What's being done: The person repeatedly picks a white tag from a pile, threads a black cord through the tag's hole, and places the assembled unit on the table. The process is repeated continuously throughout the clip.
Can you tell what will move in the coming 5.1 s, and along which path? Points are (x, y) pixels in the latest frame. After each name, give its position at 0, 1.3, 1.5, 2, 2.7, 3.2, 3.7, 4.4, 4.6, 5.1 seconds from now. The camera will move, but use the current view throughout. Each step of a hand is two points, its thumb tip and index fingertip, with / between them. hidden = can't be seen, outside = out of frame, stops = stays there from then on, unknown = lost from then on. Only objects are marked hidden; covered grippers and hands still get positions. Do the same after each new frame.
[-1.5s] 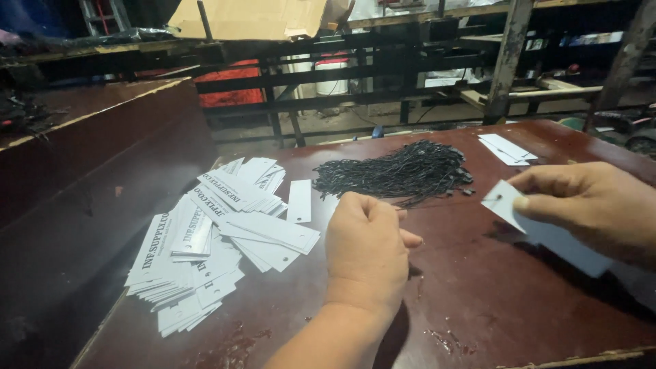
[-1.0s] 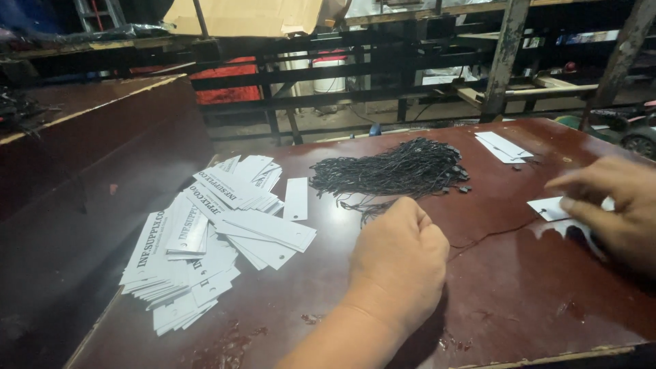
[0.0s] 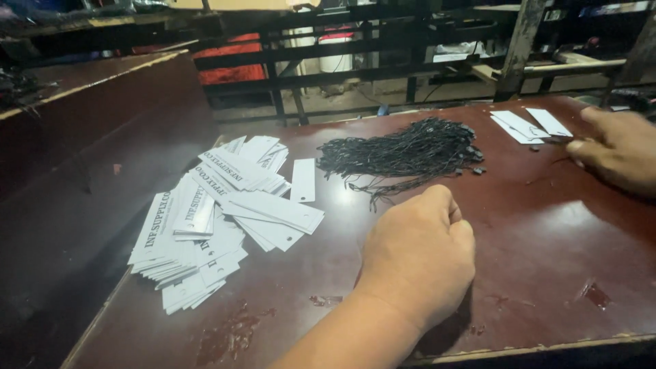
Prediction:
white paper tag: (278, 209) (278, 209) (278, 209) (278, 209) (278, 209) (278, 209) (278, 209) (293, 214) (298, 215) (281, 196)
black cord: hidden (467, 175) (476, 168) (507, 156) (502, 160) (491, 171) (467, 203) (471, 206) stops
left hand: (454, 225)/(451, 238) (477, 210)/(443, 198) (469, 206)/(437, 198) (466, 208)/(437, 202) (448, 181)/(446, 189) (414, 177)/(424, 173) (468, 192)/(461, 147) (310, 176)/(319, 153) (289, 203)/(289, 183) (284, 187)/(268, 197)
right hand: (570, 145)/(582, 118) (468, 171)/(487, 170) (478, 160)/(498, 167) (548, 150)/(548, 147) (540, 145)/(553, 140) (565, 164)/(560, 158) (463, 211)/(464, 209) (468, 187)/(470, 197) (467, 190)/(468, 198) (466, 192)/(468, 202)

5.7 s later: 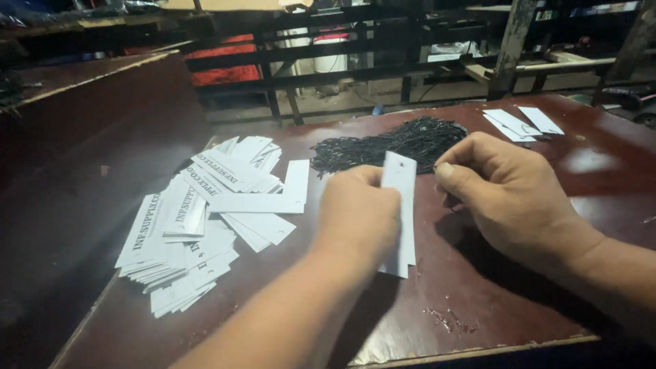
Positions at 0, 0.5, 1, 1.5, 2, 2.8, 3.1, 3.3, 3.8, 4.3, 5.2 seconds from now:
white paper tag: (400, 210) (255, 175) (244, 126) (418, 227) (458, 229) (480, 249) (473, 214) (514, 207) (571, 170) (608, 146) (605, 141)
white paper tag: (395, 231) (251, 189) (243, 190) (234, 191) stops
black cord: (447, 195) (439, 203) (430, 207) (434, 194) (434, 207) (438, 197) (418, 181) (412, 179) (503, 204) (535, 196) (579, 196)
left hand: (390, 203)/(411, 194) (239, 162)/(242, 152) (239, 133)/(219, 137) (418, 199)/(432, 182) (427, 187)/(433, 187) (428, 186)/(417, 192) (359, 169)/(364, 188) (327, 183)/(335, 197) (444, 224)/(437, 228) (458, 235)/(444, 232) (451, 230)/(434, 233)
right hand: (441, 170)/(439, 180) (440, 174)/(441, 187) (431, 178)/(435, 192) (437, 182)/(438, 194) (431, 185)/(434, 199) (441, 184)/(439, 203) (455, 172)/(440, 176) (488, 171)/(474, 167) (575, 167)/(537, 139) (575, 167)/(587, 157) (606, 151)/(622, 164)

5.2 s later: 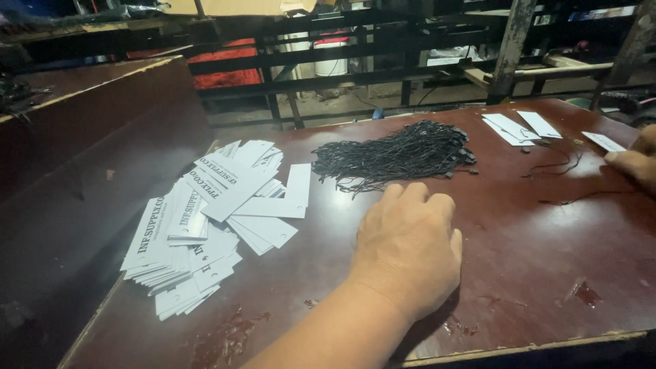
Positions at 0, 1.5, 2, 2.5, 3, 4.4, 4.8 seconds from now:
white paper tag: (605, 144) (563, 125) stops
black cord: (579, 198) (571, 162) stops
left hand: (453, 230)/(436, 233) (350, 195)/(353, 203) (331, 198)/(340, 200) (327, 196)/(336, 197) (286, 187)/(272, 186) (302, 193)/(289, 192) (433, 205)/(410, 202)
right hand: (607, 153)/(622, 166) (470, 146)/(486, 144) (404, 105)/(412, 102) (487, 60)/(486, 60) (480, 89)/(466, 103) (445, 172)/(462, 176) (469, 171)/(478, 171)

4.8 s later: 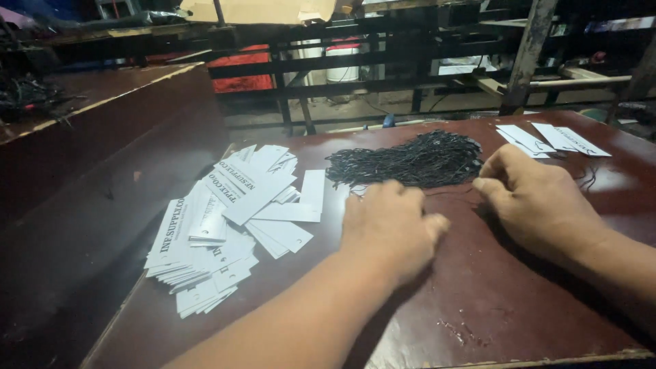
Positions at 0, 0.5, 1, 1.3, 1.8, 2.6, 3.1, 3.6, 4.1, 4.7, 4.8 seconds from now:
white paper tag: (258, 197) (258, 197) (258, 197) (258, 197) (258, 197) (304, 183) (398, 224) (424, 236) (427, 216) (415, 244) (417, 246)
black cord: (463, 189) (504, 168) (477, 174) (433, 224) (405, 238) (404, 237) (429, 244) (443, 200) (440, 220) (434, 217) (433, 213)
left hand: (444, 217)/(420, 213) (454, 159)/(456, 170) (395, 179)/(410, 180) (428, 195)/(425, 172) (326, 183)/(319, 182) (284, 191)/(292, 179) (388, 226)/(394, 201) (425, 244)/(442, 204) (423, 252)/(452, 203) (427, 210)/(426, 213) (423, 211)/(425, 215)
right hand: (480, 184)/(488, 184) (536, 180)/(538, 177) (545, 176)/(542, 168) (437, 221)/(421, 191) (435, 211)/(432, 225) (442, 200)/(436, 206) (446, 191)/(448, 210) (442, 197)/(446, 210) (442, 205)/(445, 226) (433, 213)/(431, 226) (432, 213)/(432, 229)

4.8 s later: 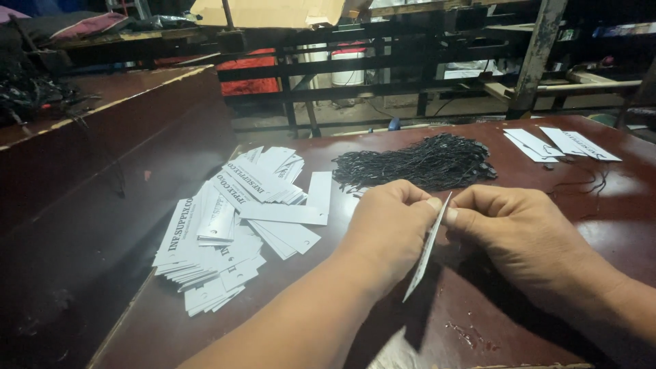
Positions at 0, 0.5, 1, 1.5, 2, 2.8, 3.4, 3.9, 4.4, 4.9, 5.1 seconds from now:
white paper tag: (427, 246) (462, 251) (549, 232) (562, 211) (636, 156) (577, 143) stops
black cord: (444, 213) (432, 204) (443, 194) (490, 233) (567, 184) (565, 186) hidden hidden hidden hidden hidden
black cord: hidden hidden hidden hidden hidden hidden hidden (482, 187) (462, 193) (463, 197) (464, 200)
left hand: (434, 210)/(436, 215) (399, 194)/(406, 209) (353, 191)/(369, 192) (436, 222)/(433, 242) (450, 231)/(444, 246) (448, 233)/(442, 248) (411, 219)/(405, 224) (397, 203)/(394, 216) (398, 202)/(394, 217) (402, 206)/(397, 218) (404, 207)/(399, 219)
right hand: (443, 213)/(442, 229) (453, 216)/(445, 226) (525, 203)/(511, 186) (555, 218)/(540, 203) (593, 183)/(626, 188) (579, 166)/(584, 138) (567, 185)/(574, 163) (502, 194)/(494, 181) (508, 198)/(513, 200) (516, 190)/(524, 201) (523, 188)/(531, 191)

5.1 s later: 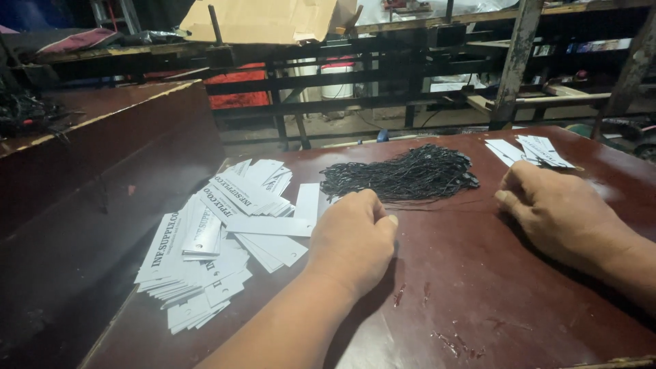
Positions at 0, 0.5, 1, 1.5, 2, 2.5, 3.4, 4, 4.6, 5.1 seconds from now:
white paper tag: hidden hidden hidden hidden hidden hidden hidden hidden (272, 165) (390, 216)
black cord: (446, 209) (463, 192) (452, 213) (465, 192) (448, 192) (409, 221) (393, 209) (385, 215) (386, 214) (406, 221)
left hand: (387, 217)/(382, 229) (452, 234)/(470, 190) (437, 219)/(435, 224) (403, 206)/(408, 212) (374, 204)/(385, 214) (388, 222)/(395, 230) (375, 203)/(378, 194) (241, 205)/(232, 199) (234, 191)/(246, 178) (375, 196)/(367, 185)
right hand: (500, 196)/(508, 199) (461, 220)/(471, 218) (478, 228)/(469, 213) (518, 188)/(511, 187) (527, 185)/(518, 186) (444, 230)/(431, 200) (401, 229)/(407, 241) (405, 223)/(409, 237) (407, 220)/(410, 234) (410, 217)/(413, 227)

